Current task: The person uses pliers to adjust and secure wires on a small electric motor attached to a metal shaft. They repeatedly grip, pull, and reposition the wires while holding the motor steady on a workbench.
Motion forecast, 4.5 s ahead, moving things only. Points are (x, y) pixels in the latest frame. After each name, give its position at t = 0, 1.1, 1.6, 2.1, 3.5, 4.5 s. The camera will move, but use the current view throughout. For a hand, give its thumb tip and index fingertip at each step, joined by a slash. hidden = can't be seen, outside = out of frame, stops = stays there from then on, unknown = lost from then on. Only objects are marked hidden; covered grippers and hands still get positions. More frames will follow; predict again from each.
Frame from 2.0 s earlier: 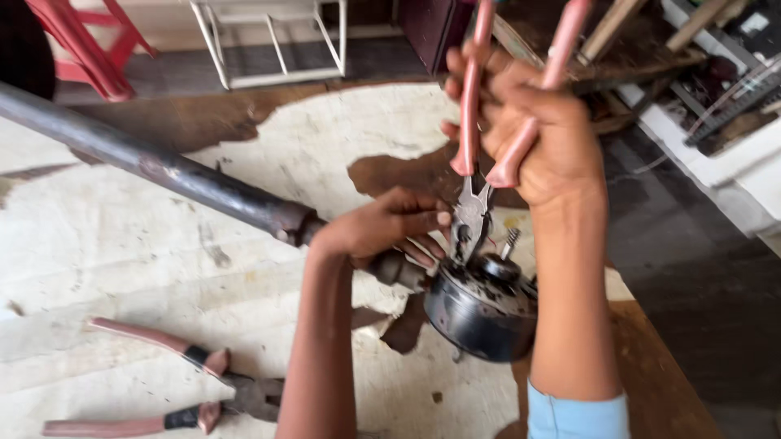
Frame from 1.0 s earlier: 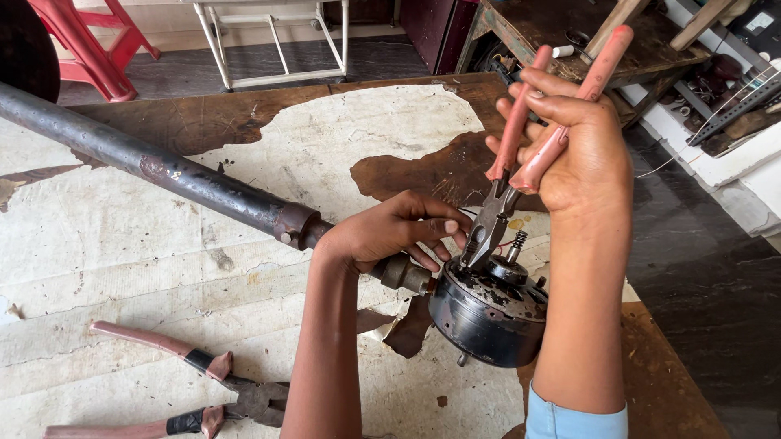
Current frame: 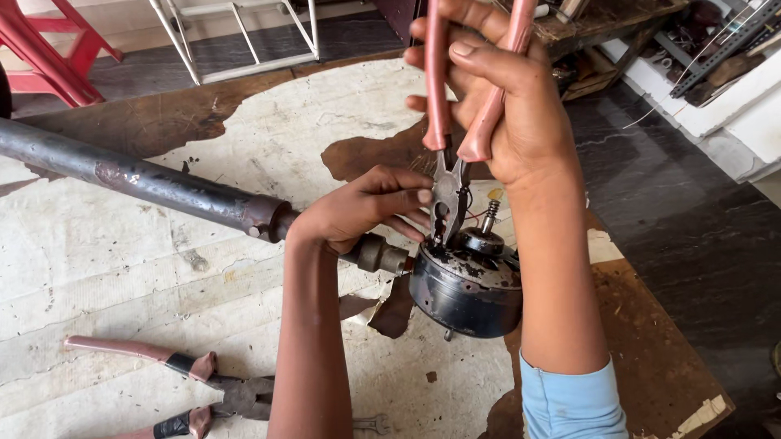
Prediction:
pliers with salmon-red handles: (465, 116) (505, 113) (489, 113) (515, 105) (485, 180) (485, 180)
left hand: (424, 197)/(438, 192) (479, 132)/(477, 179) (464, 109)/(469, 138) (466, 167)/(471, 151) (396, 138)/(371, 163) (445, 155)/(427, 153)
right hand: (457, 50)/(436, 8) (523, 43)/(498, 20) (510, 42)/(488, 23) (546, 34)/(545, 3) (423, 248)/(417, 244) (427, 258)/(403, 260)

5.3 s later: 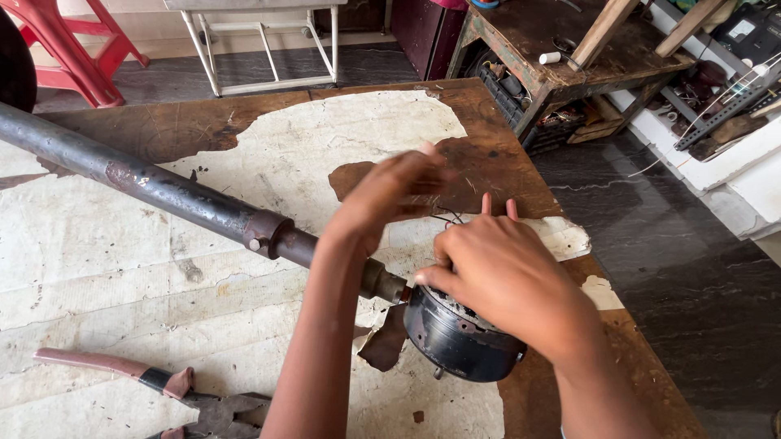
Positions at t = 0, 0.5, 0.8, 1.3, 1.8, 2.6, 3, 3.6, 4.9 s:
left hand: (433, 146)/(448, 170) (428, 137)/(456, 152) (422, 134)/(458, 150) (421, 138)/(445, 151) (419, 143)/(439, 154) stops
right hand: (437, 280)/(461, 283) (426, 289)/(453, 284) (428, 278)/(425, 276) (424, 264)/(446, 266) (435, 278)/(435, 271) (435, 270)/(432, 273) (445, 250)/(457, 262) (437, 274)/(442, 273) (419, 256)/(415, 243)

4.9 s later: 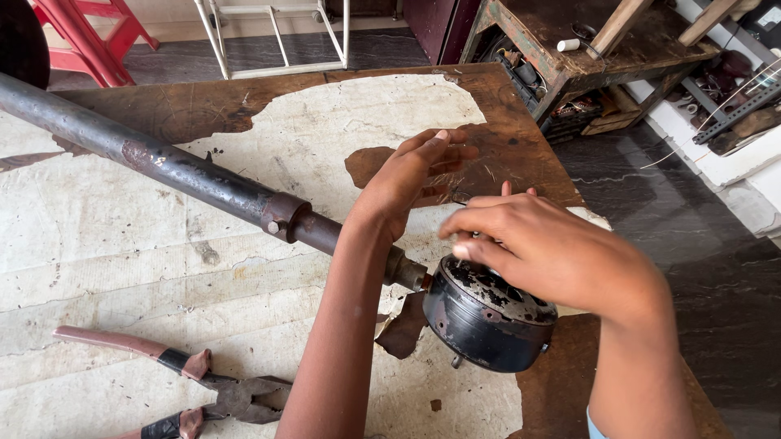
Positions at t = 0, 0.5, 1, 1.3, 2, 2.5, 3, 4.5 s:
pliers with salmon-red handles: (519, 195) (519, 195) (519, 195) (519, 195) (519, 195) (536, 247) (533, 241) (589, 250)
left hand: (440, 131)/(464, 136) (442, 133)/(465, 134) (447, 138)/(459, 142) (456, 129)/(466, 136) (457, 137)/(460, 144) (455, 137)/(461, 145) (459, 135)/(463, 142) (471, 132)/(480, 192)
right hand: (445, 246)/(438, 232) (481, 254)/(463, 246) (411, 420)/(412, 408) (412, 404)/(403, 395) (508, 229)/(521, 194) (542, 250)/(493, 217) (545, 258)/(505, 223) (623, 317)/(588, 280)

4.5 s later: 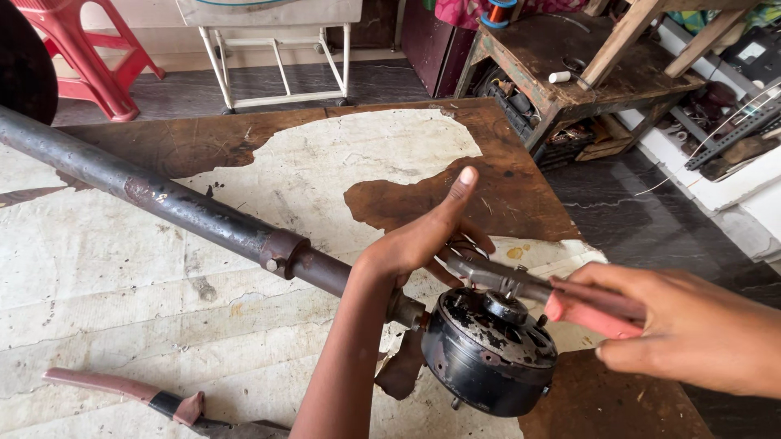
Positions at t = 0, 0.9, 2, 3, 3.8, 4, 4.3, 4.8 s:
pliers with salmon-red handles: (574, 302) (524, 307) (503, 341) (548, 348) (570, 342) (583, 318) (567, 330) (579, 333)
left hand: (463, 173)/(474, 226) (429, 154)/(472, 223) (398, 146)/(469, 199) (397, 145)/(467, 194) (398, 141)/(467, 189) stops
right hand: (617, 354)/(582, 316) (568, 366)/(528, 291) (514, 368)/(501, 313) (587, 403)/(549, 315) (619, 400)/(566, 311) (640, 396)/(586, 304) (629, 390)/(569, 310) (626, 402)/(576, 308)

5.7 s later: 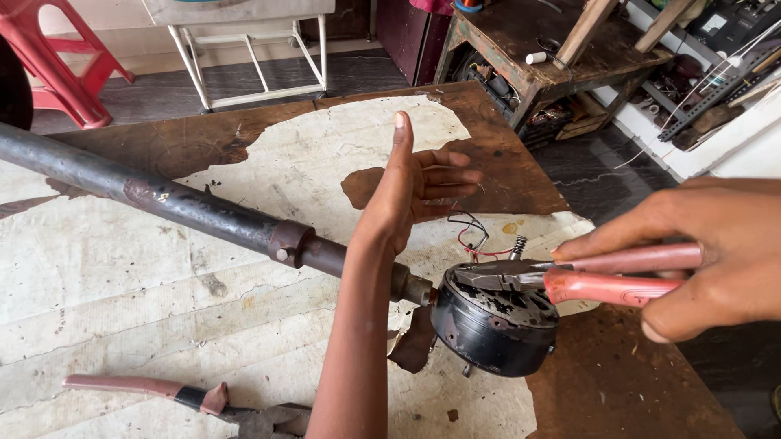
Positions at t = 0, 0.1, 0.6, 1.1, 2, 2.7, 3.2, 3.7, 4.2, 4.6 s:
pliers with salmon-red handles: (583, 273) (581, 269) (563, 172) (529, 124) (556, 156) (542, 162) (537, 171) (541, 175) (550, 165) (554, 136)
left hand: (396, 120)/(465, 165) (398, 120)/(466, 164) (510, 244)/(522, 230) (513, 186)/(518, 198) (479, 165)/(491, 185) (463, 147)/(484, 188) (465, 153)/(493, 197) (460, 144)/(486, 206) (459, 152)/(498, 201) (439, 148)/(495, 198)
right hand: (655, 327)/(574, 271) (662, 316)/(565, 252) (587, 151)/(552, 111) (605, 70)/outside (563, 89)/(575, 64) (543, 109)/(560, 67) (543, 128)/(559, 86) (543, 138)/(562, 95) (559, 112)/(578, 67) (539, 107)/(558, 59)

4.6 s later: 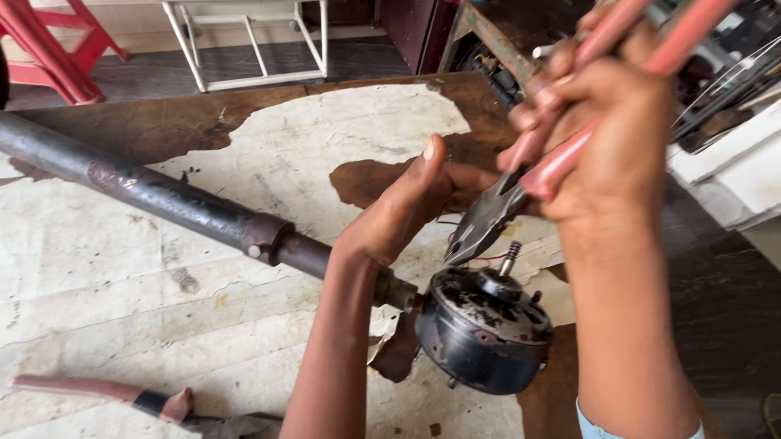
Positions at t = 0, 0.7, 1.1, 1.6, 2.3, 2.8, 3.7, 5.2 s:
pliers with salmon-red handles: (559, 140) (601, 151) (709, 211) (702, 210) (691, 193) (647, 208) (636, 202) (632, 202)
left hand: (432, 145)/(491, 202) (423, 140)/(501, 171) (512, 295)/(500, 276) (512, 269)/(501, 267) (597, 232)/(582, 235) (556, 233)/(538, 244) (547, 261)/(533, 229) (499, 260)/(479, 271)
right hand: (545, 107)/(569, 54) (645, 88)/(667, 66) (749, 151)/(760, 162) outside (748, 123)/(756, 69) (669, 162)/(703, 151) (647, 160)/(676, 143) (665, 141)/(664, 131)

